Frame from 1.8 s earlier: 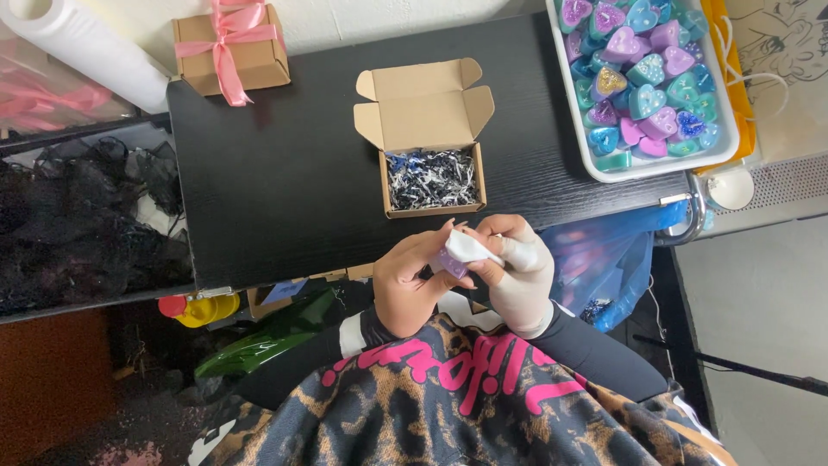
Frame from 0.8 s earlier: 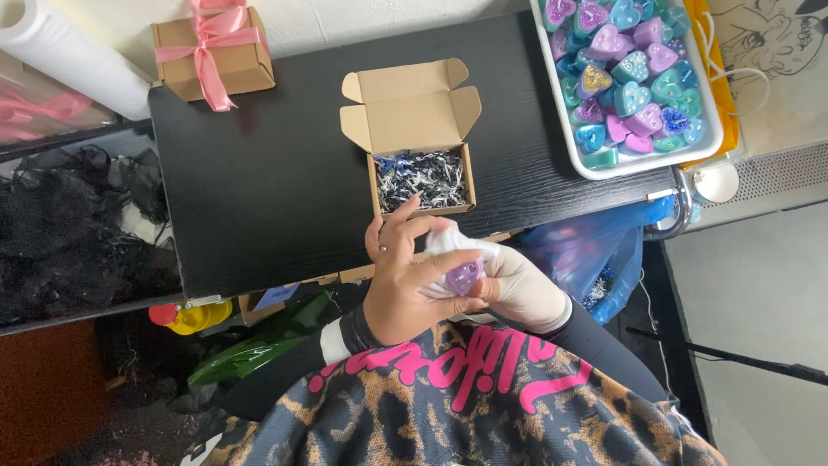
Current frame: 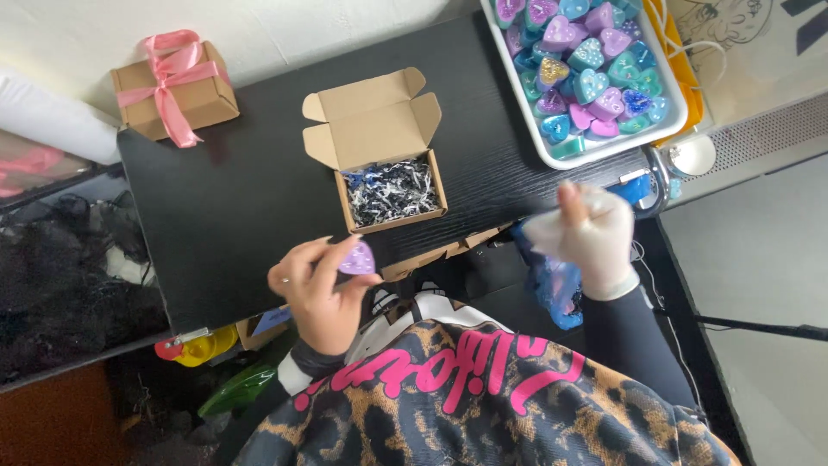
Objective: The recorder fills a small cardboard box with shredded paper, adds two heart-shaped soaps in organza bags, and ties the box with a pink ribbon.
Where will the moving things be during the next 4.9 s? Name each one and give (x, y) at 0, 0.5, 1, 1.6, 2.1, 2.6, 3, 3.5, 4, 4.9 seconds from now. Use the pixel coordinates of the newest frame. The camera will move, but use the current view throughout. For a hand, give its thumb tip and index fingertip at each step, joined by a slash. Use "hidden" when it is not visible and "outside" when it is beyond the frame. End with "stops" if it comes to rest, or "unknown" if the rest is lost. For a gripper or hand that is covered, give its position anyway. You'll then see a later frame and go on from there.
purple heart soap: (356, 259) (320, 238) (314, 239) stops
blue heart soap: (635, 102) (635, 102) (638, 116) (444, 240) (390, 259) (409, 285) (413, 275) (410, 272) (399, 282) (419, 272)
white wiping cloth: (546, 233) (621, 168) (620, 171) (482, 259) (443, 260) (398, 265) (409, 250) (434, 256) (432, 242) (431, 312)
left hand: (387, 278)/(357, 240) (334, 248)/(313, 225) (334, 245)/(300, 214) (412, 272)/(403, 237) (373, 267)/(383, 234) (386, 278)/(365, 226) (393, 280)/(383, 225) (415, 297)/(408, 240) (410, 300)/(393, 260) (421, 309)/(413, 248)
right hand: (559, 193)/(552, 214) (612, 127)/(657, 107) (612, 130)/(653, 131) (436, 262)/(462, 231) (429, 268)/(439, 234) (421, 279)/(407, 250) (428, 275)/(428, 244) (437, 274)/(445, 265) (444, 239)/(436, 231) (442, 273)/(418, 274)

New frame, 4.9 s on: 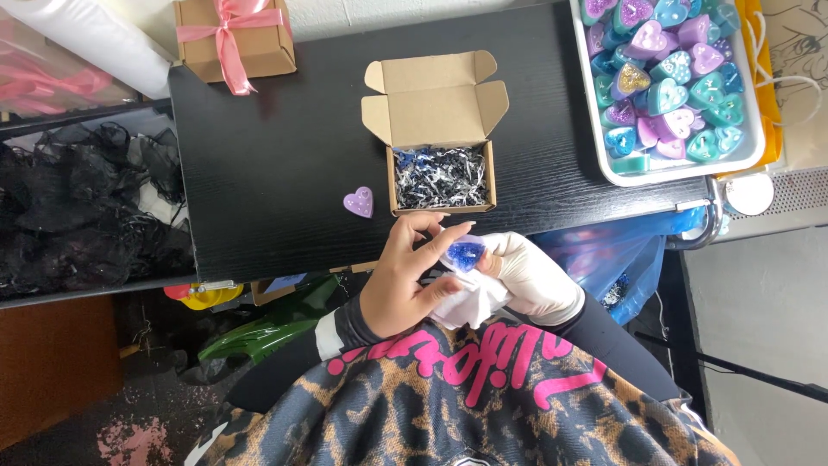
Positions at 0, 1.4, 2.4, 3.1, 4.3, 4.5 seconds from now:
blue heart soap: (464, 254) (335, 232) stops
white wiping cloth: (471, 296) (554, 159) (560, 141) stops
black organza bag: hidden hidden hidden hidden (100, 183) (121, 227)
left hand: (465, 291)/(466, 228) (344, 245)/(325, 215) (327, 258)/(295, 214) (176, 197)/(143, 175) (108, 173)/(60, 153) (128, 203)/(76, 187)
right hand: (486, 260)/(459, 255) (522, 197)/(541, 156) (453, 228)/(451, 205) (437, 220)/(438, 209) (443, 216)/(439, 212) (440, 222)/(436, 220)

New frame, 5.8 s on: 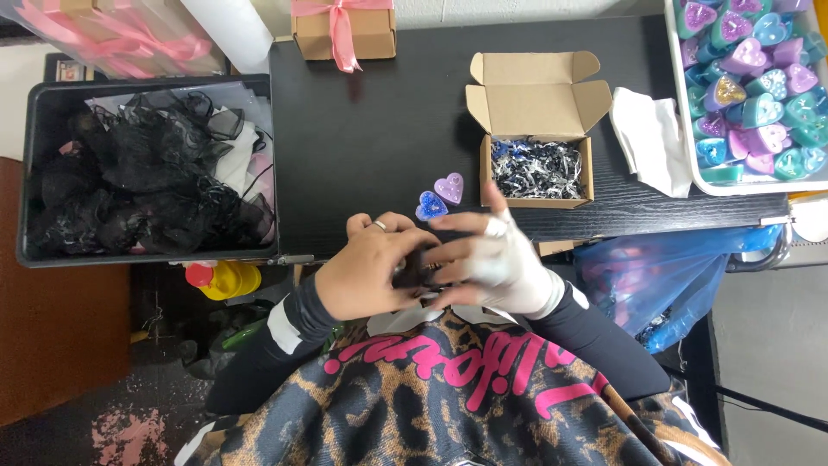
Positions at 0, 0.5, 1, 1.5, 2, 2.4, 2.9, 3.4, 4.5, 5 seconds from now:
blue heart soap: (431, 206) (464, 214) (496, 222) (514, 211) (502, 224) (471, 231) (447, 231) (465, 228) (468, 231) (482, 242)
black organza bag: (417, 268) (384, 240) (410, 239) (469, 226) (464, 228) (462, 229) (457, 227) (466, 217) (481, 222) (497, 236)
left hand: (424, 300)/(433, 245) (382, 262)/(385, 221) (411, 259)/(412, 221) (466, 243)/(464, 207) (465, 247)/(466, 209) (462, 252)/(461, 216) (467, 245)/(471, 195) (463, 221)/(459, 186) (497, 245)/(468, 195) (489, 246)/(482, 226)
right hand: (444, 297)/(444, 274) (451, 217)/(411, 200) (477, 251)/(490, 203) (504, 235)/(510, 189) (484, 255)/(510, 207) (461, 259)/(468, 206) (461, 246)/(464, 198) (493, 221)/(484, 197) (518, 234)/(523, 198) (584, 229)/(588, 203)

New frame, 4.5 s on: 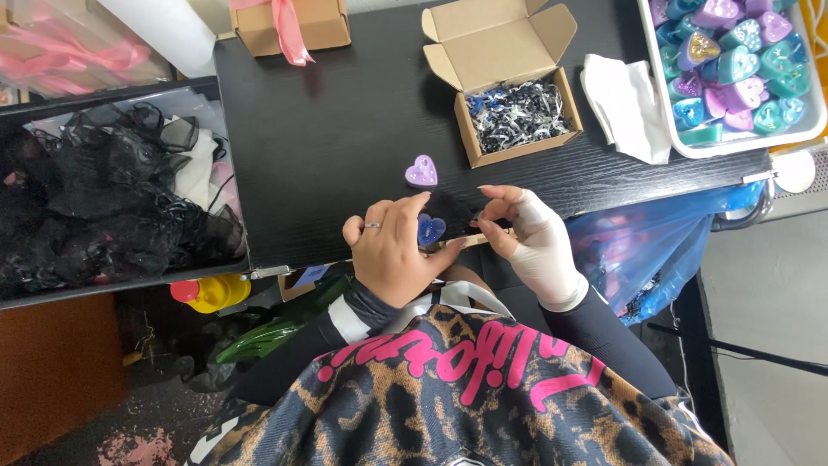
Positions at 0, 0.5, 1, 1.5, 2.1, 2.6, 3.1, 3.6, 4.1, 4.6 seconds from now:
blue heart soap: (431, 230) (445, 241) (468, 258) (500, 226) (538, 91) (498, 124) (501, 114) (507, 109) (504, 121) (516, 110)
black organza bag: (444, 220) (461, 233) (475, 255) (501, 227) (537, 83) (499, 120) (500, 110) (505, 106) (502, 117) (514, 104)
left hand: (462, 241)/(425, 195) (456, 242)/(446, 224) (487, 260)/(474, 235) (516, 239)/(501, 204) (428, 186)/(386, 157) (422, 175)/(385, 142) (433, 179)/(398, 142) (438, 179)/(406, 142) (449, 185)/(419, 142) (451, 192)/(436, 157)
right hand: (483, 228)/(485, 191) (547, 219)/(549, 191) (511, 244)/(508, 235) (508, 236)/(503, 215) (549, 91)/(551, 94) (504, 123)/(520, 113) (503, 141)/(506, 93) (503, 130)/(506, 98) (494, 148)/(498, 111) (517, 149)/(525, 117)

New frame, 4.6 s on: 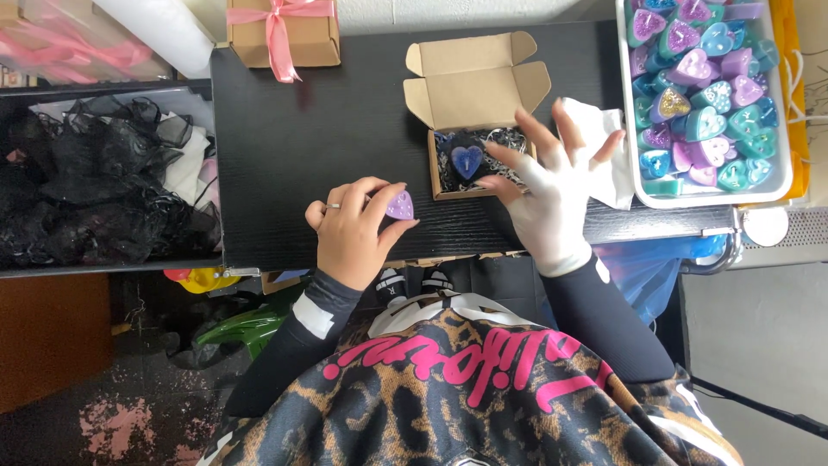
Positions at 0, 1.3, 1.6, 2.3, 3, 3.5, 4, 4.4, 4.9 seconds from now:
purple heart soap: (400, 206) (483, 276) (472, 277) (468, 280) (504, 240) (469, 230) (462, 224) stops
black organza bag: hidden (427, 244) (433, 251) (447, 259) (471, 242) (468, 233) (466, 228) stops
left hand: (411, 222)/(398, 187) (379, 217)/(421, 177) (397, 236)/(415, 186) (446, 298)/(447, 204) (477, 267)/(487, 200) (467, 256)/(471, 183) (464, 248)/(467, 176) (460, 240)/(465, 176) (464, 242)/(460, 172)
right hand: (479, 186)/(486, 157) (473, 305)/(466, 264) (461, 299)/(451, 253) (458, 297)/(450, 267) (493, 270)/(501, 219) (462, 268)/(471, 211) (457, 253)/(475, 190) (449, 257)/(466, 195) (449, 244)/(472, 215)

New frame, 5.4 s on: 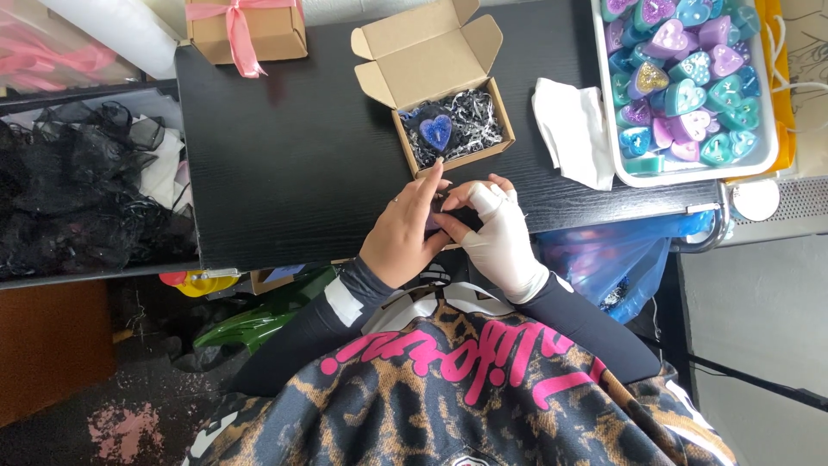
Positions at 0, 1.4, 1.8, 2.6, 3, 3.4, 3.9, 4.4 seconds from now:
purple heart soap: (433, 221) (431, 230) (430, 229) (431, 241) (443, 235) (477, 212) (506, 188) (459, 182)
open cardboard box with shredded paper: (448, 116) (448, 116) (448, 116) (448, 116) (448, 116) (448, 116) (446, 161) (440, 172)
black organza bag: (450, 216) (436, 222) (434, 221) (435, 236) (447, 234) (473, 211) (503, 185) (461, 179)
left hand: (450, 231)/(439, 161) (388, 194)/(376, 177) (400, 208)/(398, 193) (442, 250)/(434, 208) (451, 241)/(443, 207) (479, 255)/(444, 180) (413, 213)/(416, 202) (406, 224)/(413, 219)
right hand: (437, 221)/(450, 207) (502, 228)/(506, 224) (477, 236)/(488, 185) (455, 225)/(459, 214) (463, 236)/(455, 211) (475, 221)/(469, 202) (499, 203)/(506, 161) (451, 199)/(458, 160)

